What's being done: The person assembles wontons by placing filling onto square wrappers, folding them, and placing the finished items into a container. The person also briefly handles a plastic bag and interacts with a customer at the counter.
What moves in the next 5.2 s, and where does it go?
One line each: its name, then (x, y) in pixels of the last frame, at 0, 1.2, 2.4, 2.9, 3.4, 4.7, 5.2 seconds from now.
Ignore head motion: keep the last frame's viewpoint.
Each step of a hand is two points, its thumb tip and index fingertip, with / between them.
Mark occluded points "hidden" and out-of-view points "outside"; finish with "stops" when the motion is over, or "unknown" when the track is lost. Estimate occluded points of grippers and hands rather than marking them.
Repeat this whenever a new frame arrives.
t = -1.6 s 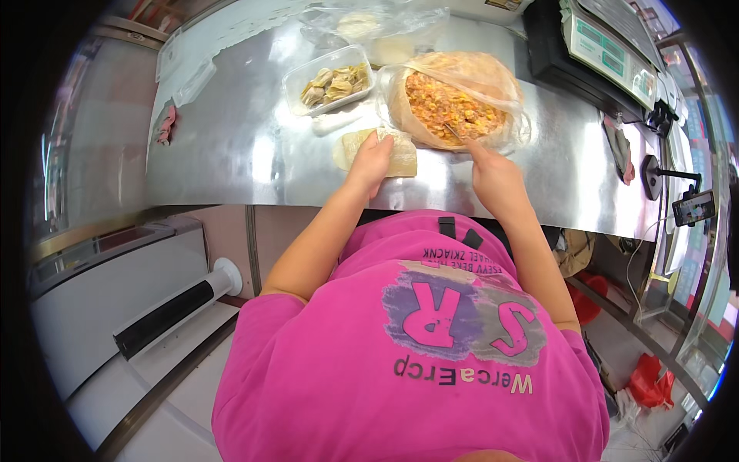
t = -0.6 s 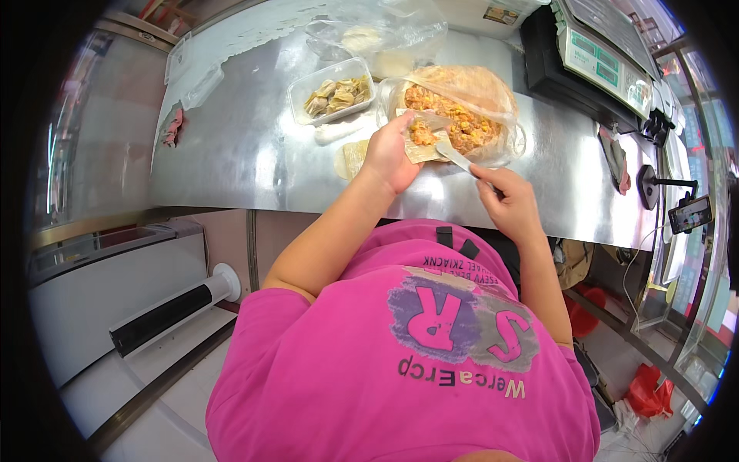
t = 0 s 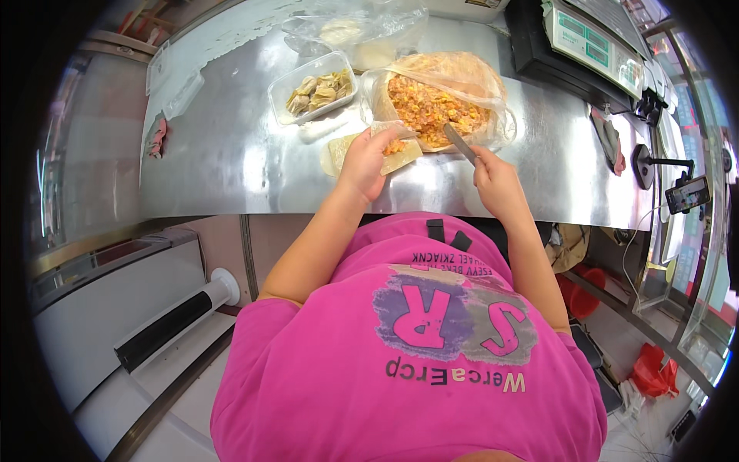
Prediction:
flat metal filling spatula: (461, 144) (445, 131) (455, 155) (446, 151) (444, 158) (463, 157) (469, 150)
square yellow wonton wrapper: (396, 147) (402, 127) (436, 120) (424, 109) (291, 108) hidden hidden
square yellow wonton wrapper: hidden hidden hidden hidden hidden (353, 156) (331, 143)
left hand: (392, 127)/(399, 121) (392, 109)/(404, 102) (457, 120)/(448, 119) (448, 106)/(437, 104) (313, 95)/(308, 106) (336, 145)/(340, 141) (314, 130)/(333, 117)
right hand: (479, 160)/(474, 148) (465, 149)/(455, 136) (469, 166)/(451, 159) (460, 164)/(439, 153) (469, 181)/(453, 174) (484, 182)/(474, 171) (493, 176)/(481, 163)

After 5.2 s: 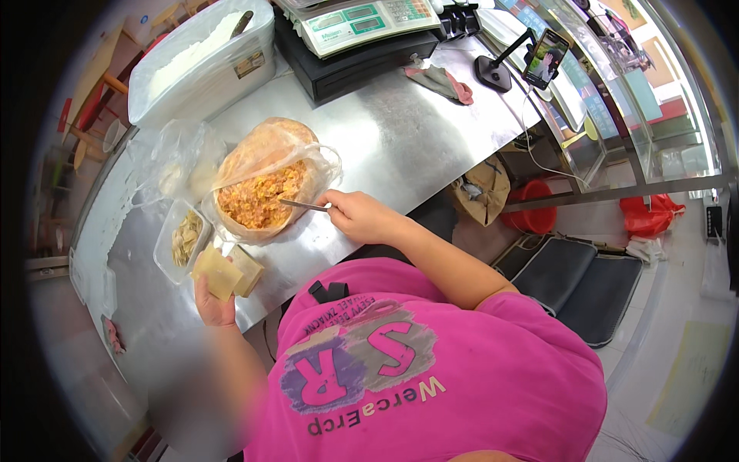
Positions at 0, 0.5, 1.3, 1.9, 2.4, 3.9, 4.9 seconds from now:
flat metal filling spatula: (305, 206) (312, 202) (305, 203) (309, 200) (298, 195) (282, 218) (296, 221)
square yellow wonton wrapper: (216, 273) (262, 242) (264, 257) (265, 260) (251, 259) (253, 216) (247, 224)
left hand: (197, 272)/(205, 252) (257, 246)/(262, 229) (257, 259)/(265, 246) (259, 263)/(267, 253) (235, 253)/(241, 244) (228, 216)/(243, 194) (226, 220)/(239, 202)
right hand: (337, 211)/(324, 207) (340, 209)/(329, 203) (333, 208)/(322, 203) (333, 207)/(324, 202) (322, 199)/(310, 190) (314, 219)/(297, 213) (310, 226)/(300, 222)

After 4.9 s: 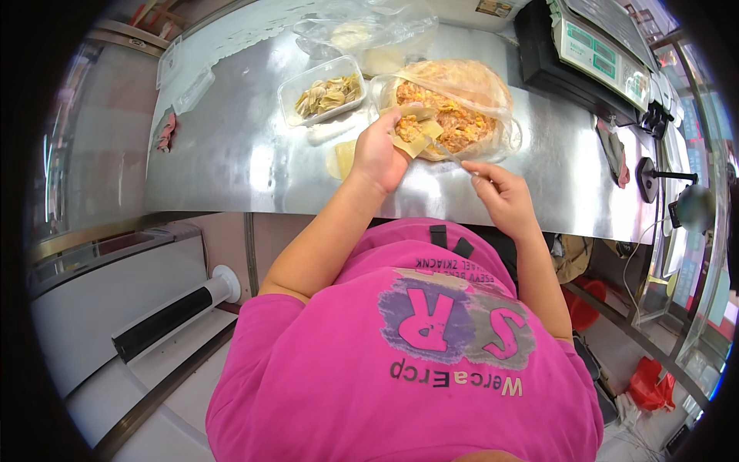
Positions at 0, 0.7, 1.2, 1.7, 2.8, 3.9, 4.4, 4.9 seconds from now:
flat metal filling spatula: (464, 165) (463, 148) (449, 152) (458, 163) (437, 163) (466, 166) (463, 166) (469, 150)
square yellow wonton wrapper: (415, 131) (389, 144) (403, 144) (442, 138) (416, 120) (283, 111) hidden hidden
square yellow wonton wrapper: hidden hidden hidden hidden hidden (359, 159) (363, 160) (380, 160)
left hand: (399, 112)/(423, 106) (384, 131)/(392, 123) (390, 124)/(408, 118) (421, 124)/(447, 109) (435, 118)/(428, 116) (327, 114)/(312, 105) (355, 151)/(359, 146) (373, 146)/(379, 140)
right hand: (475, 180)/(466, 168) (484, 172)/(476, 156) (472, 172)/(457, 161) (475, 187)/(461, 170) (458, 187)/(433, 169) (490, 187)/(478, 177) (488, 188)/(477, 176) (487, 177)/(481, 159)

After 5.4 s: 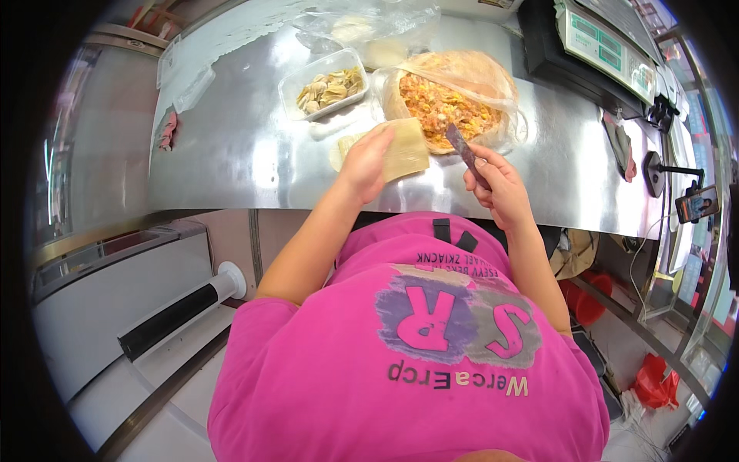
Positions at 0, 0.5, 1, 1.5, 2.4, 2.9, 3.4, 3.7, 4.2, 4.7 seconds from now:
flat metal filling spatula: (464, 152) (461, 142) (470, 137) (509, 141) (457, 164) (475, 181) (457, 162) (599, 165) (696, 220) (706, 218)
square yellow wonton wrapper: (401, 148) (447, 125) (448, 136) (423, 131) (428, 133) (461, 146) (432, 116) (313, 79) (284, 96) hidden
left hand: (392, 129)/(407, 124) (430, 102)/(447, 99) (443, 117)/(453, 112) (421, 113)/(429, 109) (409, 112)/(431, 109) (473, 149)/(472, 135) (452, 117)/(451, 117) (335, 74)/(332, 85) (293, 101)/(286, 95) (294, 131)/(289, 124)
right hand: (479, 163)/(465, 149) (492, 175)/(484, 157) (502, 164)/(495, 147) (524, 166)/(520, 151) (481, 188)/(475, 174) (492, 186)/(473, 176) (475, 179)/(456, 169) (584, 181)/(575, 182) (696, 224)/(698, 217) (704, 211)/(707, 206)

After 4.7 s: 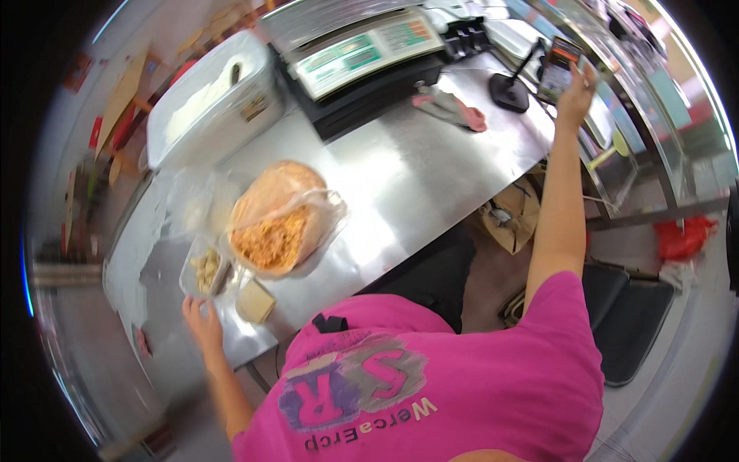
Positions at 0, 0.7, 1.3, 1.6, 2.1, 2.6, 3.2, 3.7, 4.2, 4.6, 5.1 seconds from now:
flat metal filling spatula: (584, 79) (439, 165) (307, 245) (291, 241) (293, 261) (291, 264) (283, 275) (290, 275) (303, 240) (302, 239) (302, 233)
square yellow wonton wrapper: hidden (261, 285) (236, 298) (228, 301) (225, 301) (229, 298) (267, 261) (267, 271) (252, 278) (270, 277) (281, 243)
left hand: (208, 303)/(202, 300) (266, 291)/(262, 288) (225, 297)/(229, 290) (207, 305)/(217, 283) (209, 307)/(210, 290) (209, 300)/(211, 282) (247, 258)/(261, 242) (243, 260)/(259, 245) (239, 269)/(247, 261) (259, 267)/(265, 258) (265, 244)/(269, 231)
right hand: (575, 75)/(575, 67) (434, 170)/(425, 163) (331, 252)/(326, 246) (321, 243)/(316, 232) (319, 261)/(310, 251) (300, 257)/(295, 252) (318, 272)/(306, 264) (318, 266)/(312, 268) (333, 239)/(328, 234) (326, 236)/(321, 230) (331, 239)/(324, 234)

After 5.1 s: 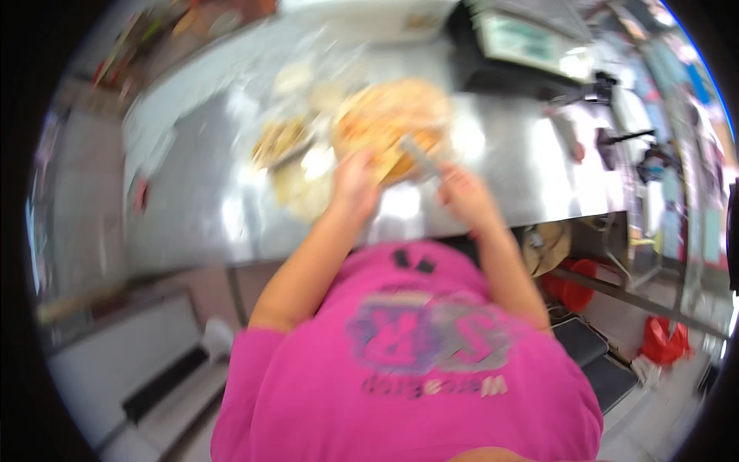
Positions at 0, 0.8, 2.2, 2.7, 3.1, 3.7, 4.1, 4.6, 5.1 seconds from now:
flat metal filling spatula: (423, 158) (423, 173) (417, 161) (408, 150) (406, 144) (287, 165) (308, 159) (388, 156) (561, 120)
square yellow wonton wrapper: (383, 158) (356, 159) (320, 132) (334, 105) (269, 155) (276, 142) (288, 134) (241, 136) (246, 160)
left hand: (368, 151)/(374, 141) (342, 148)/(351, 137) (295, 114)/(315, 104) (312, 95)/(330, 87) (255, 140)/(272, 127) (280, 128)/(285, 121) (309, 128)/(302, 118) (262, 125)/(257, 139) (260, 156)/(251, 155)
right hand: (442, 178)/(432, 171) (445, 193)/(434, 184) (557, 122)/(561, 113) (415, 153)/(414, 140) (429, 160)/(422, 150) (310, 165)/(307, 159) (333, 163)/(327, 158) (407, 182)/(404, 173) (554, 131)/(566, 135)

